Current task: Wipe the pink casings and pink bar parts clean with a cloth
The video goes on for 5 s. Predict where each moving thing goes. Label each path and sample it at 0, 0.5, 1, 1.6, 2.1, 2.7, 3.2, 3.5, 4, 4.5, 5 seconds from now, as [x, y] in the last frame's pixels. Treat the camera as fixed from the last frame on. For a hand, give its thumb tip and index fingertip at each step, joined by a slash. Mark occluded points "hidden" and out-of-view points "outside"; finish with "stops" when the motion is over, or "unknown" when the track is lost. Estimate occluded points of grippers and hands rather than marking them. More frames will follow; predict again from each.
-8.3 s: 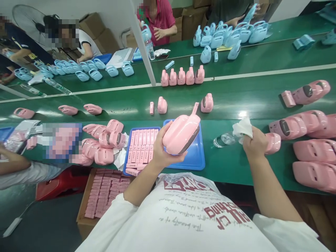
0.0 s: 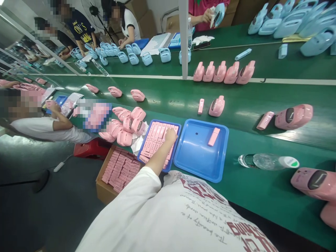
white wiping cloth: hidden hidden [256, 168] outside outside [295, 237] [289, 202] [268, 183] [260, 171] [249, 182] [271, 180]
pink bar part: hidden hidden [208, 143] hidden hidden hidden [239, 177] [233, 174] [231, 170] [232, 169] [238, 177]
left hand: [178, 136]/[175, 134] [178, 132]/[175, 131] [205, 152]/[207, 142] [240, 186]/[239, 186] [238, 179]/[236, 175] [237, 180]/[233, 179] [232, 184]/[238, 171] [232, 179]/[234, 173] [231, 169]/[231, 170] [209, 152]/[239, 165] [236, 172]/[238, 173]

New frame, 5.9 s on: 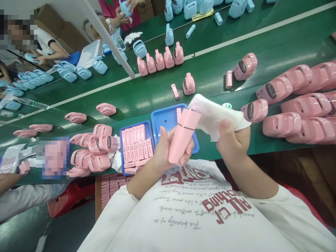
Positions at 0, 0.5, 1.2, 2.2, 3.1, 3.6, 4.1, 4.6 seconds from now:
white wiping cloth: [215, 116] [204, 115] [206, 131] [209, 130] [211, 137] [209, 130] [174, 125] [209, 125]
pink bar part: [183, 135] [184, 137] [183, 136] [183, 137] [184, 141] [169, 138] [173, 147] [166, 134]
left hand: [161, 122]/[193, 132] [159, 131]/[189, 133] [176, 139]/[185, 129] [177, 141]/[184, 130] [176, 136]/[191, 141] [167, 139]/[182, 130] [159, 123]/[184, 131] [160, 122]/[174, 127]
right hand: [221, 120]/[210, 110] [209, 109]/[198, 107] [198, 121]/[193, 120] [196, 122]/[192, 118] [199, 118]/[196, 122] [210, 125]/[206, 128] [178, 148]/[164, 140] [218, 112]/[211, 111]

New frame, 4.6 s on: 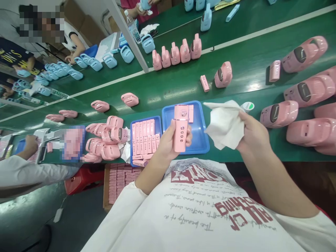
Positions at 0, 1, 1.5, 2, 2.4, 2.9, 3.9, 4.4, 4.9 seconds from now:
white wiping cloth: [225, 125] [216, 128] [212, 140] [211, 140] [223, 140] [289, 168] [265, 160] [271, 162] [242, 104]
pink bar part: [181, 129] [180, 123] [176, 120] [178, 116] stops
pink bar part: hidden hidden hidden hidden [177, 123] hidden hidden [208, 120] [214, 134]
left hand: [174, 116]/[188, 123] [175, 116]/[186, 118] [178, 118]/[175, 118] [158, 128]/[154, 127] [175, 127]/[174, 121] [220, 150]/[222, 149] [221, 148]/[219, 147] [205, 127]/[206, 114] [209, 146]/[213, 128]
right hand: [237, 111]/[229, 110] [225, 124]/[222, 124] [216, 131]/[212, 131] [213, 132]/[210, 131] [229, 133]/[224, 131] [311, 167]/[299, 157] [281, 158]/[272, 152] [295, 161]/[285, 151] [240, 133]/[241, 122]

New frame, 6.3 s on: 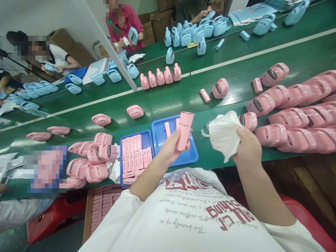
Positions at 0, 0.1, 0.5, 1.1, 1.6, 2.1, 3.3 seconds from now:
white wiping cloth: [225, 134] [213, 127] [183, 154] [189, 127] [203, 129] [196, 155] [204, 149]
pink bar part: [184, 131] [188, 132] [183, 129] [183, 139] [189, 135] [171, 137] [171, 130]
left hand: [180, 127]/[191, 131] [185, 128]/[195, 134] [176, 123]/[185, 139] [174, 126]/[194, 132] [183, 126]/[195, 133] [167, 130]/[170, 131] unknown
right hand: [235, 127]/[227, 123] [219, 129]/[214, 119] [199, 159]/[184, 156] [189, 148]/[180, 137] [207, 131]/[199, 121] [204, 148]/[196, 150] [209, 141]/[206, 141]

